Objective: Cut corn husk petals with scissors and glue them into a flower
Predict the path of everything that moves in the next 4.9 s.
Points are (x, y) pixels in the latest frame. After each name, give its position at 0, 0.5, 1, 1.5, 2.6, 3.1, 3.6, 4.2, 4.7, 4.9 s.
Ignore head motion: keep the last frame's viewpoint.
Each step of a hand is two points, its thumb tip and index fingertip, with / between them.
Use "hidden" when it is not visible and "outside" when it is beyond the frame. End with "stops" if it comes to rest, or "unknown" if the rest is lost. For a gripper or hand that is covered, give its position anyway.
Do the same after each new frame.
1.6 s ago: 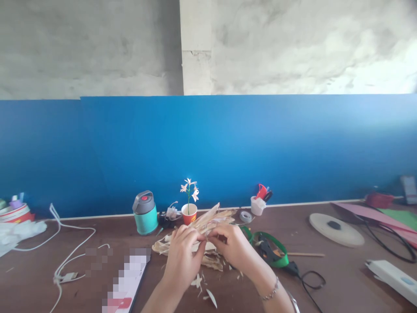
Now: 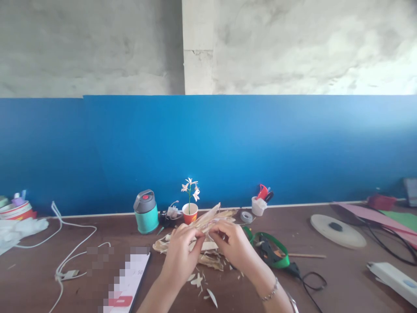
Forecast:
thin corn husk flower stem: (206, 234) (201, 237) (203, 236) (207, 240) (207, 253) (208, 250) (208, 249) (208, 246) (209, 248) (207, 260)
left hand: (201, 236)/(204, 242) (199, 228)/(202, 237) (203, 230)/(204, 235) (204, 232)/(205, 242) (211, 240)/(211, 247) (212, 242)/(213, 252) (214, 247)/(210, 255) (214, 241)/(211, 249) (215, 241)/(217, 250) (216, 256)/(218, 264)
right hand: (212, 233)/(209, 239) (199, 240)/(202, 247) (208, 237)/(201, 233) (207, 233)/(204, 235) (209, 234)/(209, 242) (210, 230)/(212, 236) (210, 227)/(218, 235) (208, 229)/(215, 237) (210, 233)/(211, 243) (207, 245)/(212, 257)

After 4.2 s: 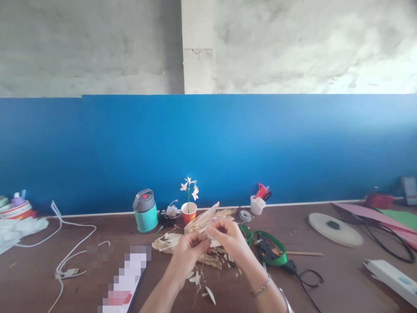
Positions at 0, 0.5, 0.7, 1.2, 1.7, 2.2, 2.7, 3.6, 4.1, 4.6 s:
thin corn husk flower stem: (207, 243) (207, 246) (206, 258) (202, 269) (199, 271) (200, 270) (199, 269) (198, 268) (201, 268) (202, 266)
black hot glue gun: (267, 250) (267, 250) (267, 250) (267, 250) (267, 250) (267, 250) (267, 250) (266, 233) (224, 240) (226, 245)
green satin ribbon: (273, 248) (273, 248) (273, 248) (273, 248) (273, 248) (264, 234) (238, 205) (239, 217) stops
left hand: (213, 239)/(210, 246) (213, 239)/(215, 248) (214, 253)/(216, 261) (212, 264)/(210, 273) (206, 259)/(204, 269) (206, 259)/(205, 267) (205, 258)/(203, 269) (205, 256)/(205, 261) (208, 261)/(210, 267) (209, 260)/(207, 272)
right hand: (206, 228)/(213, 235) (208, 231)/(209, 241) (206, 243)/(210, 255) (205, 254)/(209, 264) (239, 239)/(236, 244) (277, 244)/(270, 242) (236, 210)/(226, 199) (259, 237)/(258, 230) (206, 253)/(211, 251) (208, 258)/(212, 253)

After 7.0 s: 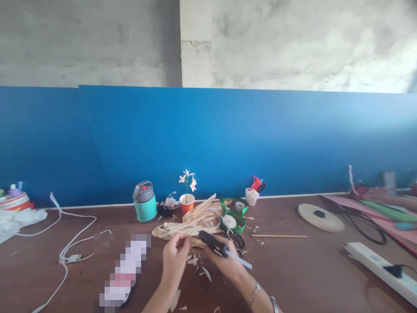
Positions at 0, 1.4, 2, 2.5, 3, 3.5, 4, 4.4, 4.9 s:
right hand: (206, 247)/(205, 245) (204, 251)/(201, 250) (206, 252)/(202, 253) (207, 251)/(205, 255) (206, 252)/(205, 257) (207, 251)/(207, 256) (208, 251)/(207, 259) (206, 251)/(204, 254) (207, 244)/(208, 244)

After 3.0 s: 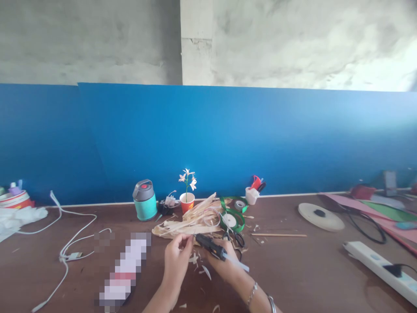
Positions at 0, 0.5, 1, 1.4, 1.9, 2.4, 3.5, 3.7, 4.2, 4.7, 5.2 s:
thin corn husk flower stem: (190, 237) (190, 237) (189, 236) (190, 236) (191, 237) (182, 230) (184, 230) (185, 231) (190, 235) stops
black hot glue gun: (211, 246) (212, 246) (212, 246) (212, 245) (217, 239) (220, 234) (269, 239) stops
long corn husk petal: (207, 272) (207, 272) (207, 272) (207, 272) (207, 272) (207, 272) (203, 253) (202, 249) (197, 229) stops
left hand: (192, 236)/(194, 242) (193, 236)/(194, 242) (192, 236)/(194, 241) (193, 237)/(195, 243) (195, 238)/(196, 245) (185, 231)/(186, 235) (187, 231)/(188, 240) (188, 231)/(189, 239) (192, 233)/(193, 240) (193, 235)/(194, 244) (194, 235)/(196, 241)
right hand: (207, 251)/(205, 256) (208, 250)/(207, 255) (208, 250)/(207, 257) (206, 249)/(204, 253) (208, 243)/(208, 243) (223, 240)/(222, 237) (214, 273)/(208, 271) (206, 250)/(202, 253) (198, 228)/(203, 230) stops

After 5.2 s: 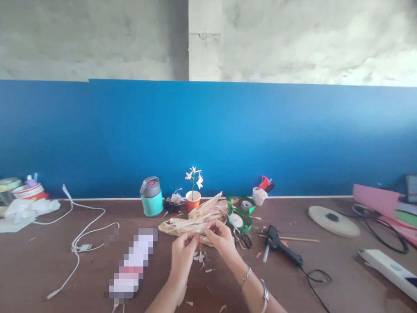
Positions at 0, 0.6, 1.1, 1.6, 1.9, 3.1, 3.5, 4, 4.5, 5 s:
thin corn husk flower stem: (197, 233) (198, 233) (198, 233) (197, 232) (201, 233) (197, 230) (193, 225) (193, 226) (196, 231) (198, 232)
long corn husk petal: (203, 229) (203, 229) (203, 229) (203, 228) (204, 226) (203, 221) (196, 219) (196, 220) (200, 225) (202, 226)
small corn husk petal: hidden hidden hidden hidden hidden hidden hidden (200, 243) (204, 227) (206, 229)
left hand: (200, 234)/(201, 239) (200, 233)/(201, 239) (201, 233)/(202, 239) (199, 231)/(199, 240) (204, 235)/(202, 241) (198, 233)/(199, 236) (193, 229)/(194, 232) (194, 231)/(195, 233) (198, 233)/(199, 237) (199, 234)/(200, 239)
right hand: (203, 228)/(208, 231) (203, 227)/(208, 230) (203, 228)/(208, 231) (205, 228)/(207, 224) (208, 225)/(205, 225) (211, 222)/(211, 229) (205, 255)/(197, 255) (205, 244)/(200, 246) (211, 230)/(203, 231) (210, 230)/(206, 233)

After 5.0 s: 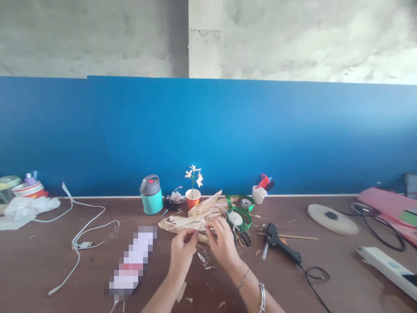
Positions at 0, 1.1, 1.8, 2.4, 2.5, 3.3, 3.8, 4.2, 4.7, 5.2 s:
thin corn husk flower stem: (197, 230) (199, 230) (200, 232) (198, 228) (198, 228) (190, 223) (190, 221) (192, 221) (186, 220) (186, 219)
long corn husk petal: (201, 224) (202, 224) (204, 226) (201, 220) (201, 220) (190, 214) (190, 213) (193, 213) (186, 211) (185, 211)
small corn husk petal: (205, 227) (206, 227) (207, 228) (203, 224) (203, 224) (194, 217) (194, 215) (196, 216) (190, 213) (189, 213)
left hand: (198, 232)/(199, 237) (200, 233)/(201, 238) (200, 233)/(200, 237) (196, 233)/(197, 234) (196, 233)/(197, 234) (192, 227)/(191, 229) (192, 226)/(191, 229) (195, 227)/(195, 230) (189, 222)/(188, 225) (187, 222)/(186, 224)
right hand: (210, 228)/(205, 231) (212, 229)/(206, 230) (212, 227)/(208, 225) (201, 230)/(200, 232) (201, 230)/(200, 232) (204, 237)/(199, 239) (211, 234)/(206, 235) (277, 238)/(277, 236) (238, 231)/(232, 231) (199, 252)/(192, 253)

